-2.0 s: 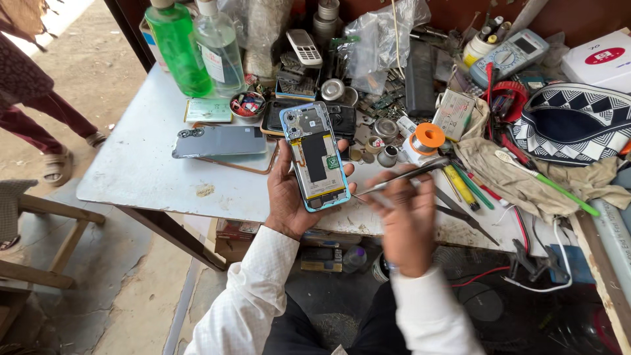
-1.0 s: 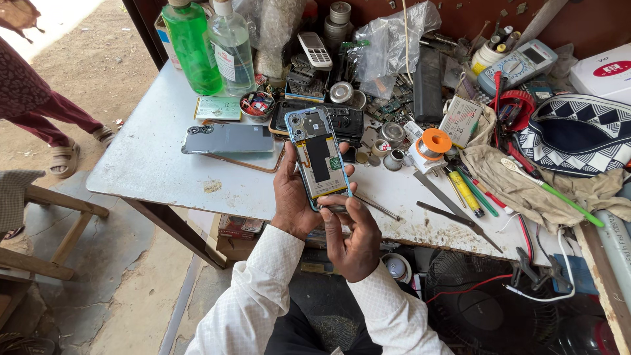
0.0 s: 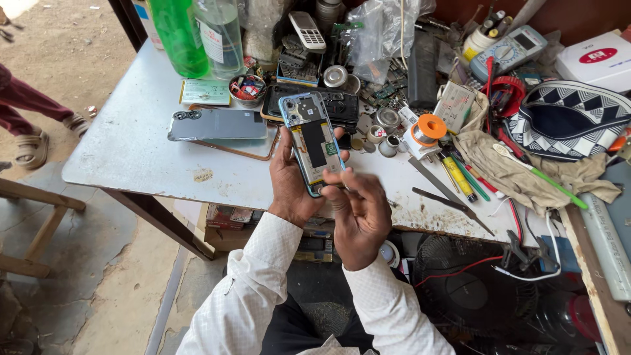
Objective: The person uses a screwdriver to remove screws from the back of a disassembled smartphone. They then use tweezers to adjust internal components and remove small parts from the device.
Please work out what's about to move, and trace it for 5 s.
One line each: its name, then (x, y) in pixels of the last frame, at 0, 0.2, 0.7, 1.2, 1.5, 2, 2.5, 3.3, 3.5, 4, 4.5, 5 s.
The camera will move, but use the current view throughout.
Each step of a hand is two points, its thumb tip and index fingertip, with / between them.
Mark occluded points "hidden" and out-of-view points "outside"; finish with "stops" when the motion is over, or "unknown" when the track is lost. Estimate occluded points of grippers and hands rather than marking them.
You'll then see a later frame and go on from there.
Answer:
black precision screwdriver: (335, 184) (330, 186) (343, 186) (346, 177) (334, 184) (369, 175) (360, 178) (367, 186) (351, 183) (354, 175) stops
right hand: (328, 188)/(345, 165) (323, 199)/(347, 173) (324, 182)/(341, 171) (340, 177)/(356, 148) (303, 191)/(339, 153) (354, 182)/(421, 151) (345, 186)/(392, 153) (343, 185)/(367, 169) (359, 186)/(365, 164) (349, 190)/(368, 159) (344, 176)/(362, 157) (363, 181)/(376, 154)

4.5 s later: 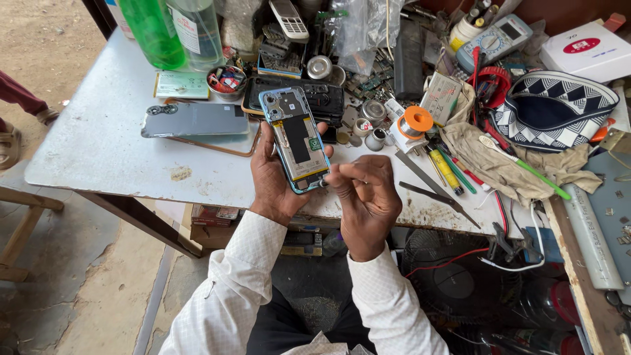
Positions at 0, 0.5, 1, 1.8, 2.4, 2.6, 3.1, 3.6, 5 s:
black precision screwdriver: (343, 177) (344, 173) (345, 174) (356, 171) (346, 175) (352, 174) (349, 169) (347, 166) (360, 166)
right hand: (331, 171)/(348, 152) (350, 176)/(363, 148) (334, 183)/(396, 149) (340, 180)/(388, 149) (342, 183)/(364, 158) (336, 173)/(360, 153) (356, 176)/(364, 147) (339, 175)/(359, 145) (350, 175)/(406, 143)

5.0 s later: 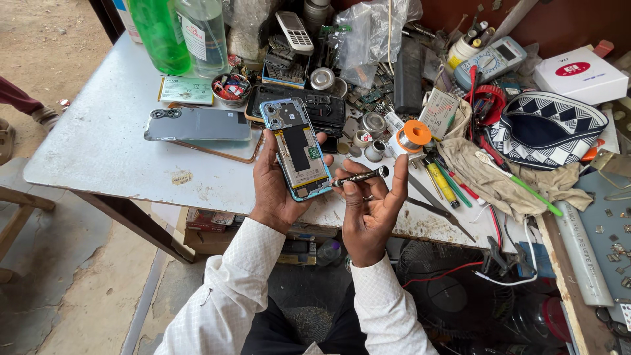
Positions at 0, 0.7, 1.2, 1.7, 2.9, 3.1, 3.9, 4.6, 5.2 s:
black precision screwdriver: (359, 177) (349, 179) (346, 178) (349, 176) (349, 171) (351, 176) (369, 171) (353, 175) (352, 174)
right hand: (349, 184)/(404, 156) (336, 183)/(368, 156) (340, 184)/(365, 157) (336, 187)/(365, 161) (335, 184)/(358, 151) (347, 171)/(366, 152) (356, 178)/(414, 151) (329, 183)/(367, 162) (356, 169)/(371, 149)

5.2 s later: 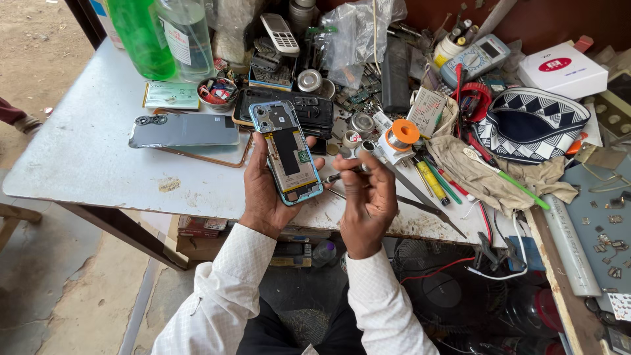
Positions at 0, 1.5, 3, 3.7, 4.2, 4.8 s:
black precision screwdriver: (343, 175) (347, 176) (367, 179) (370, 169) stops
silver metal tweezers: (338, 194) (338, 194) (338, 194) (355, 191) (367, 189) (360, 197)
right hand: (347, 170)/(361, 149) (336, 163)/(350, 151) (366, 182)/(369, 163) (363, 200)/(367, 182) (352, 190)/(362, 183) (344, 193)/(355, 188)

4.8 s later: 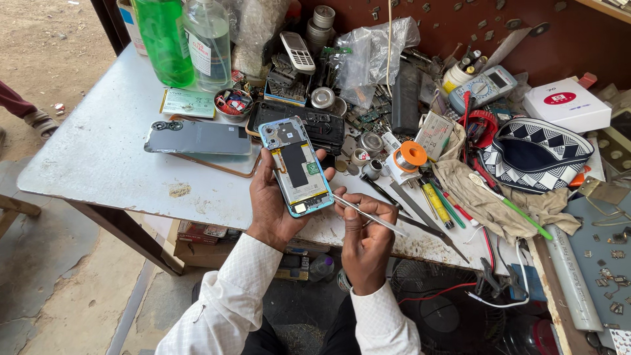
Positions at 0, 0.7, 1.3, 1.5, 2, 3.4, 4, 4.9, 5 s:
opened blue smartphone: (297, 166) (294, 166) (294, 166) (294, 165) (292, 166) (279, 170) (182, 141) (226, 144) (225, 145)
silver metal tweezers: (370, 216) (372, 213) (374, 204) (369, 200) (371, 199) (372, 189) (294, 152) (311, 185) (309, 187)
left hand: (260, 150)/(300, 137) (256, 152)/(296, 136) (257, 151)/(298, 136) (257, 150)/(299, 135) (256, 150)/(296, 135) (240, 156)/(284, 140) (134, 143)/(184, 112) (185, 146)/(225, 116) (183, 146)/(224, 115)
right hand: (349, 210)/(359, 205) (350, 207)/(365, 204) (354, 202)/(367, 198) (356, 198)/(366, 195) (355, 197)/(364, 193) (363, 185)/(367, 180) (282, 152)/(292, 146) (291, 184)/(303, 179) (288, 184)/(301, 182)

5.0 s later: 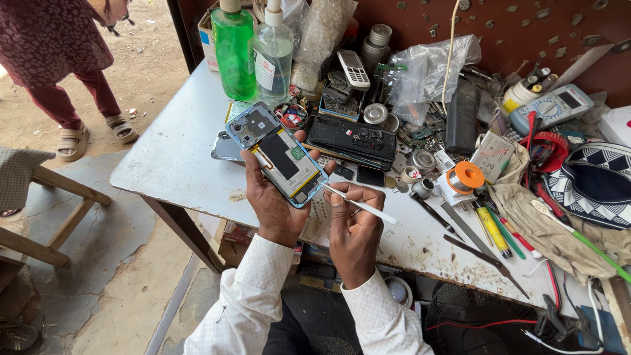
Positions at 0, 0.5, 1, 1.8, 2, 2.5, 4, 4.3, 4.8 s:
opened blue smartphone: (277, 155) (278, 157) (275, 154) (273, 158) (274, 157) (271, 157) (252, 157) stops
silver metal tweezers: (359, 203) (365, 197) (364, 193) (366, 191) (366, 192) (365, 188) (347, 189) (349, 190) (356, 195)
left hand: (240, 154)/(279, 127) (240, 158)/(276, 130) (239, 158)/(277, 126) (236, 160)/(274, 130) (235, 160)/(273, 128) (236, 162)/(276, 129) (216, 165)/(250, 131) (217, 165)/(255, 129) (218, 175)/(251, 132)
right hand: (334, 197)/(346, 196) (341, 192)/(354, 191) (339, 191)/(350, 188) (341, 188)/(354, 184) (342, 187)/(355, 183) (342, 184)/(352, 181) (321, 187)/(335, 183) (320, 189)/(335, 184) (329, 189)/(344, 186)

